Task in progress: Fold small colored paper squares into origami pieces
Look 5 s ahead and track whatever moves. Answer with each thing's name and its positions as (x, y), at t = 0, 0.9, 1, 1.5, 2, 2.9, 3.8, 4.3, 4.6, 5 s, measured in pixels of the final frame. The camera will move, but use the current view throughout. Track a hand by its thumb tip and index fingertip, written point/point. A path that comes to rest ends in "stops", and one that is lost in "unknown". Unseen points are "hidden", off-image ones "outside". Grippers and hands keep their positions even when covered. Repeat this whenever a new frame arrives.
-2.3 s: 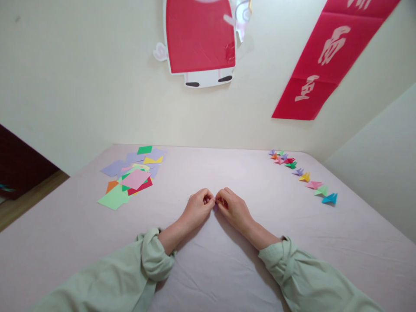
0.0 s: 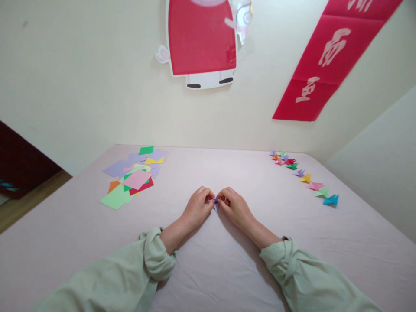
right hand: (220, 201)/(218, 202) (226, 197)/(221, 194) (226, 197)/(221, 194) (225, 197)/(221, 198) (221, 196)/(222, 200) (219, 195)/(220, 198) stops

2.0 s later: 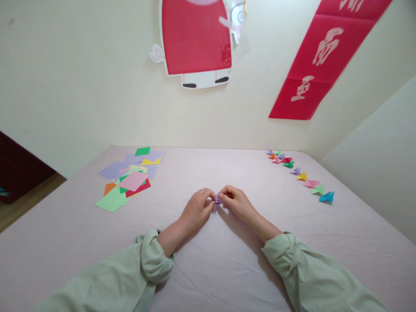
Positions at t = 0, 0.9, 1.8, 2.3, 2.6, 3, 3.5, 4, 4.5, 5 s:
purple origami piece: (217, 201) (215, 200) (216, 202) (214, 204) (213, 203) (214, 201) (209, 195) (214, 194) (211, 191) (211, 191)
left hand: (214, 203)/(217, 203) (215, 197)/(214, 198) (215, 199)/(215, 200) (215, 199)/(215, 199) (214, 198)/(215, 199) (215, 197)/(216, 198) (209, 190)/(208, 196) (212, 198)/(213, 195) (210, 195)/(207, 193) (210, 195)/(208, 195)

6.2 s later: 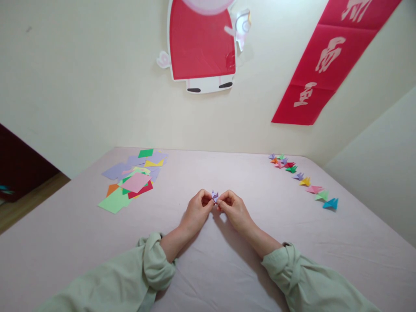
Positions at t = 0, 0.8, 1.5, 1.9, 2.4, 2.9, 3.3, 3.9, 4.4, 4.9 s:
purple origami piece: (215, 198) (213, 197) (219, 202) (219, 202) (219, 202) (218, 203) stops
right hand: (217, 201)/(221, 202) (222, 198)/(220, 199) (226, 199)/(222, 197) (227, 199)/(224, 197) (224, 203)/(221, 200) (224, 204)/(221, 204) (222, 205)/(219, 205) (219, 206)/(216, 206) (219, 206)/(217, 207) (222, 204)/(220, 205)

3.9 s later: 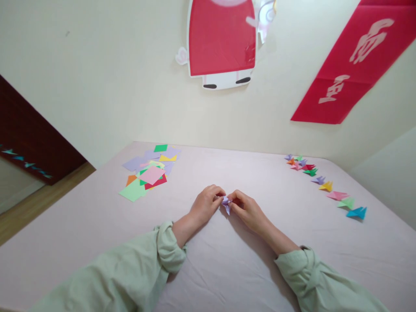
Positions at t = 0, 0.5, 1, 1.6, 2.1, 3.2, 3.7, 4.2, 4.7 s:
right hand: (231, 203)/(228, 203) (231, 203)/(229, 204) (234, 202)/(232, 202) (241, 204)/(237, 202) (237, 200)/(237, 203) stops

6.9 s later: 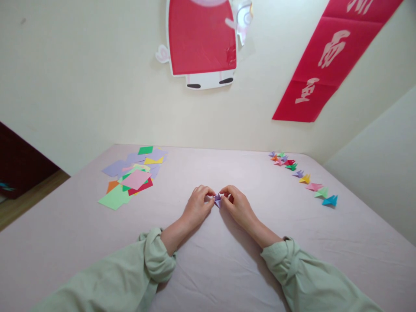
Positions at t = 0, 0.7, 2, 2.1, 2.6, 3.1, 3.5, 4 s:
purple origami piece: (218, 200) (216, 200) (289, 170) (288, 165) (281, 166) stops
left hand: (212, 198)/(215, 198) (208, 198)/(213, 198) (213, 196)/(215, 196) (213, 196)/(215, 196) (213, 194)/(215, 196) (214, 194)/(216, 195) (210, 198)/(213, 198) (155, 187)/(154, 179)
right hand: (224, 197)/(220, 195) (226, 196)/(223, 196) (292, 171)/(292, 174) (292, 166)/(291, 167) (289, 164)/(287, 167) (246, 187)/(244, 190) (217, 204)/(217, 208) (217, 205)/(217, 209)

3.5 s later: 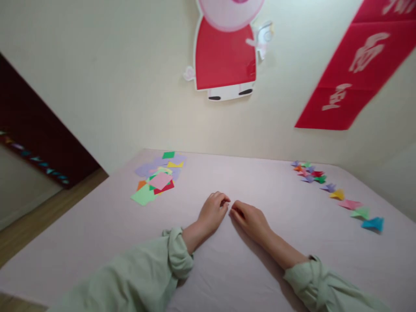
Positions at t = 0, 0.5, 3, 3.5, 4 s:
pink paper square: (161, 181) (154, 181) (147, 174) hidden hidden
left hand: (224, 203)/(228, 204) (174, 189)/(173, 181) (144, 179)/(144, 175) unknown

